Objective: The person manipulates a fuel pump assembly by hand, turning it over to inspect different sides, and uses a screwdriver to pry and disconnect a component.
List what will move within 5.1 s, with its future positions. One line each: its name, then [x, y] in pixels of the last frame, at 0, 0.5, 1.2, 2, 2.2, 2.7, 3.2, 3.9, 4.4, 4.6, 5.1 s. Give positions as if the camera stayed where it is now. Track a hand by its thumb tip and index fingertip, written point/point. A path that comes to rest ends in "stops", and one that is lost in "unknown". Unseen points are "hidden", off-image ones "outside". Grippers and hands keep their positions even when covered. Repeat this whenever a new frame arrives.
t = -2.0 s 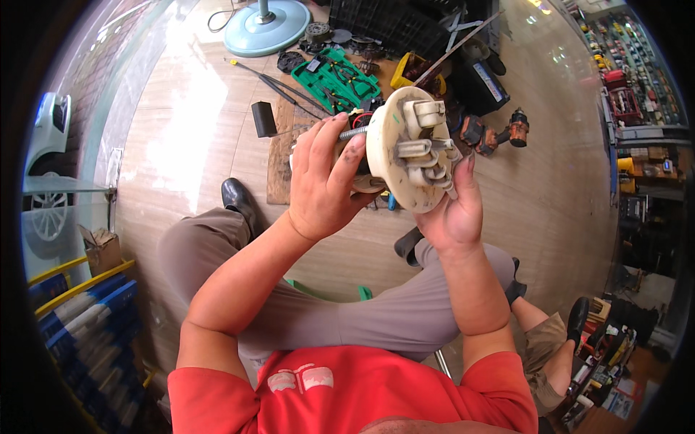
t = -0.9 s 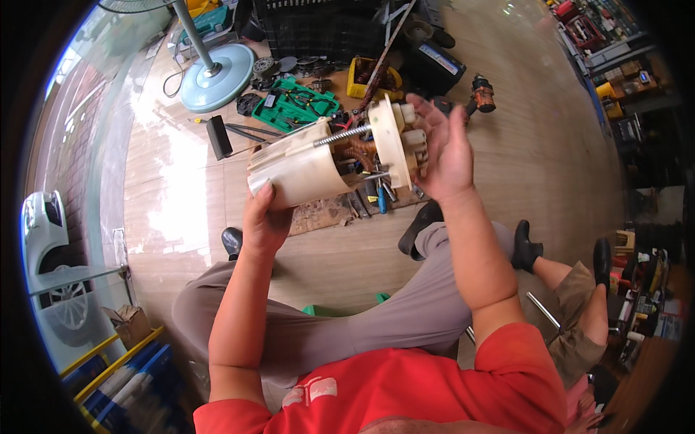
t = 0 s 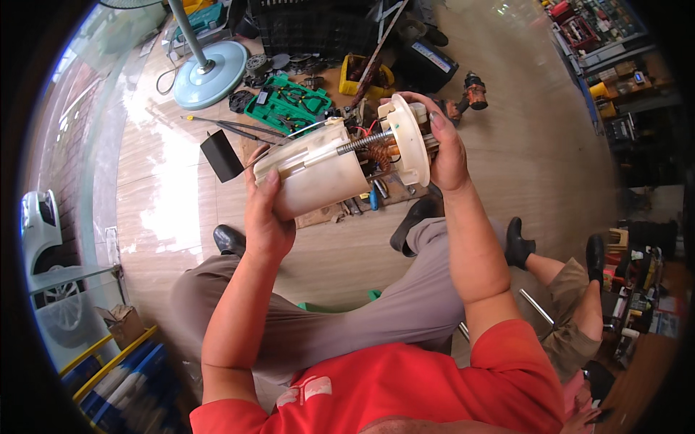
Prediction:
white plastic fuel pump assembly: [339, 163] [339, 166] [354, 157] [379, 148] [387, 150] [389, 150] [372, 162] [372, 158] [379, 162] [385, 165] [392, 166]
left hand: [269, 172]/[269, 146] [257, 172]/[266, 151] [262, 173]/[268, 146] [314, 171]/[298, 145] [326, 173]/[305, 144] [372, 217]/[307, 158] [369, 239]/[298, 186] [354, 219]/[286, 167] [365, 233]/[294, 179] [376, 243]/[306, 190] [388, 253]/[318, 195]
right hand: [435, 114]/[399, 95] [427, 160]/[402, 88] [451, 145]/[412, 88] [476, 118]/[433, 78] [482, 111]/[439, 77] [467, 108]/[441, 94] [454, 104]/[424, 90] [451, 100]/[423, 92] [464, 106]/[434, 95] [470, 108]/[439, 95] [471, 104]/[438, 91]

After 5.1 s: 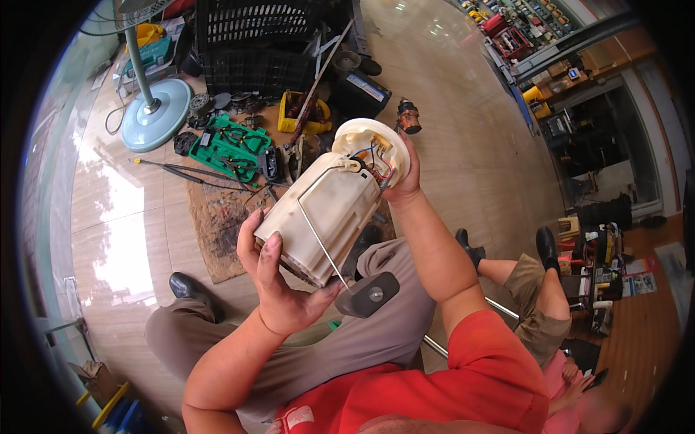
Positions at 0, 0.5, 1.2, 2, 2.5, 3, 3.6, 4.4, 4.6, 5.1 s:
white plastic fuel pump assembly: [336, 201] [320, 194] [336, 195] [323, 196] [312, 193] [278, 201] [309, 196] [309, 202] [310, 201] [315, 197]
left hand: [344, 281]/[274, 235] [290, 247]/[231, 209] [318, 259]/[260, 225] [318, 259]/[270, 217] [289, 236]/[232, 202] [211, 204]/[231, 189] [244, 217]/[222, 191] [245, 223]/[243, 204] [254, 226]/[238, 207] [307, 250]/[238, 221]
right hand: [404, 133]/[372, 124] [398, 141]/[369, 130] [417, 145]/[380, 138] [391, 131]/[368, 129] [381, 145]/[360, 132] [331, 223]/[331, 172] [380, 189]/[376, 151] [364, 216]/[358, 178] [373, 199]/[367, 162] [387, 146]/[368, 127]

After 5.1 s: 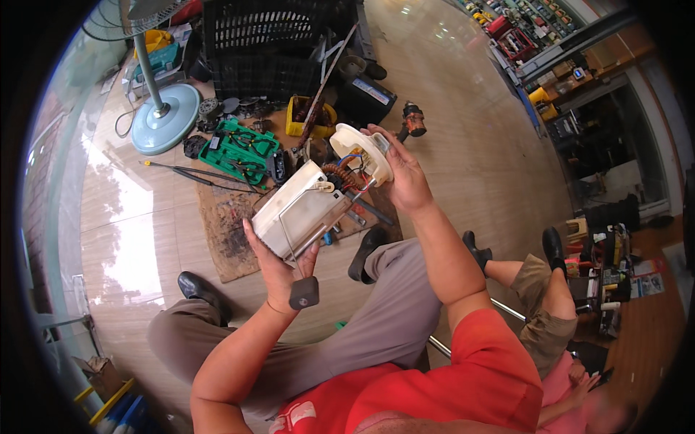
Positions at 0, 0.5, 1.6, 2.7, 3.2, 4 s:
white plastic fuel pump assembly: [320, 195] [340, 193] [341, 185] [335, 202] [326, 199] [328, 220]
left hand: [313, 247]/[246, 218] [331, 264]/[272, 225] [314, 247]/[275, 208] [322, 274]/[293, 198] [279, 261]/[282, 218] [262, 254]/[297, 238]
right hand: [389, 146]/[370, 128] [411, 135]/[381, 129] [376, 217]/[391, 153] [364, 152]/[365, 141] [385, 146]/[382, 132] [359, 194]/[374, 146]

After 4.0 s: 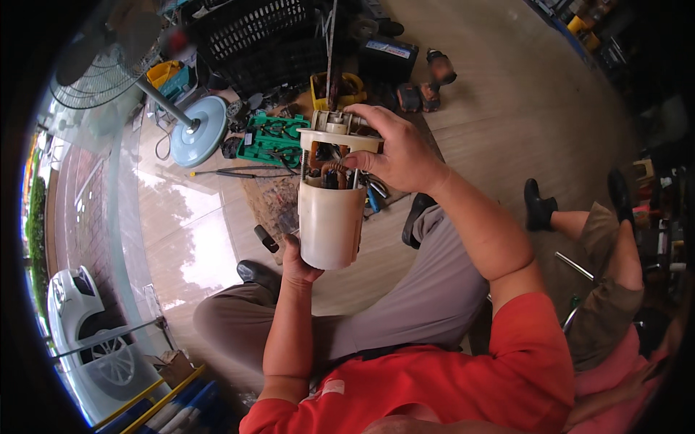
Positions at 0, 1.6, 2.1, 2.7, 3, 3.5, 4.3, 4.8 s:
white plastic fuel pump assembly: [333, 193] [310, 210] [322, 211] [328, 215] [324, 213] [320, 212] [326, 197] [315, 204]
left hand: [282, 236]/[323, 213] [284, 226]/[308, 207] [292, 230]/[310, 206] [290, 236]/[304, 207] [291, 231]/[304, 208] [291, 225]/[311, 206] [300, 223]/[319, 219] [319, 228]/[285, 216]
right hand: [344, 162]/[351, 106] [327, 208]/[313, 182] [326, 223]/[311, 189] [338, 234]/[318, 203] [330, 234]/[311, 192] [320, 229]/[299, 181] [323, 199]/[310, 177] [324, 207]/[310, 180]

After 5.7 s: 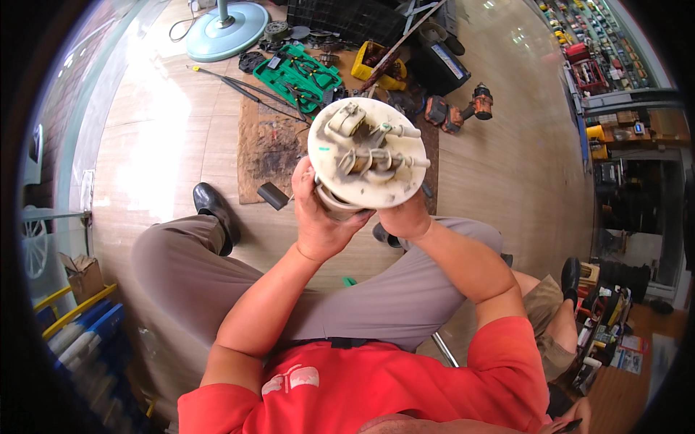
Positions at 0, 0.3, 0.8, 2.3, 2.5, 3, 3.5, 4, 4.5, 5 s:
white plastic fuel pump assembly: [362, 165] [363, 171] [353, 158] [351, 179] stops
left hand: [366, 210]/[312, 165] [355, 203]/[309, 165] [365, 202]/[311, 149] [364, 207]/[328, 152] [363, 207]/[327, 151] [364, 205]/[324, 149] [362, 205]/[323, 148] [362, 205]/[322, 151] [341, 187]/[321, 157] [338, 183]/[337, 179]
right hand: [365, 189]/[361, 163] [367, 204]/[354, 171] [368, 181]/[366, 153] [356, 179]/[344, 157] [356, 180]/[346, 155] [358, 179]/[347, 151] [355, 180]/[348, 148] [353, 181]/[347, 146] [354, 180]/[345, 160] [350, 181]/[343, 161]

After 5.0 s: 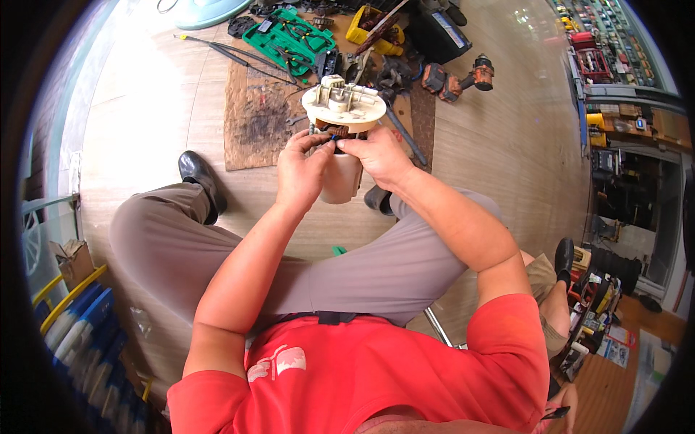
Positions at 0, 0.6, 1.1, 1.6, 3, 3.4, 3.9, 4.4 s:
white plastic fuel pump assembly: [341, 141] [336, 138] [340, 145] [339, 148] [332, 143] [332, 141] [325, 141] [309, 129]
left hand: [328, 145]/[327, 141] [322, 133]/[323, 131] [326, 147]/[328, 143] [326, 151]/[326, 146] [320, 146]/[320, 138] [322, 144]/[320, 137] [314, 142]/[311, 134] [300, 129]/[297, 123]
right hand: [341, 143]/[334, 122] [334, 135]/[328, 125] [342, 139]/[330, 132] [343, 142]/[333, 133] [330, 140]/[324, 129] [330, 140]/[323, 128] [324, 140]/[317, 128] [314, 118]/[306, 116]

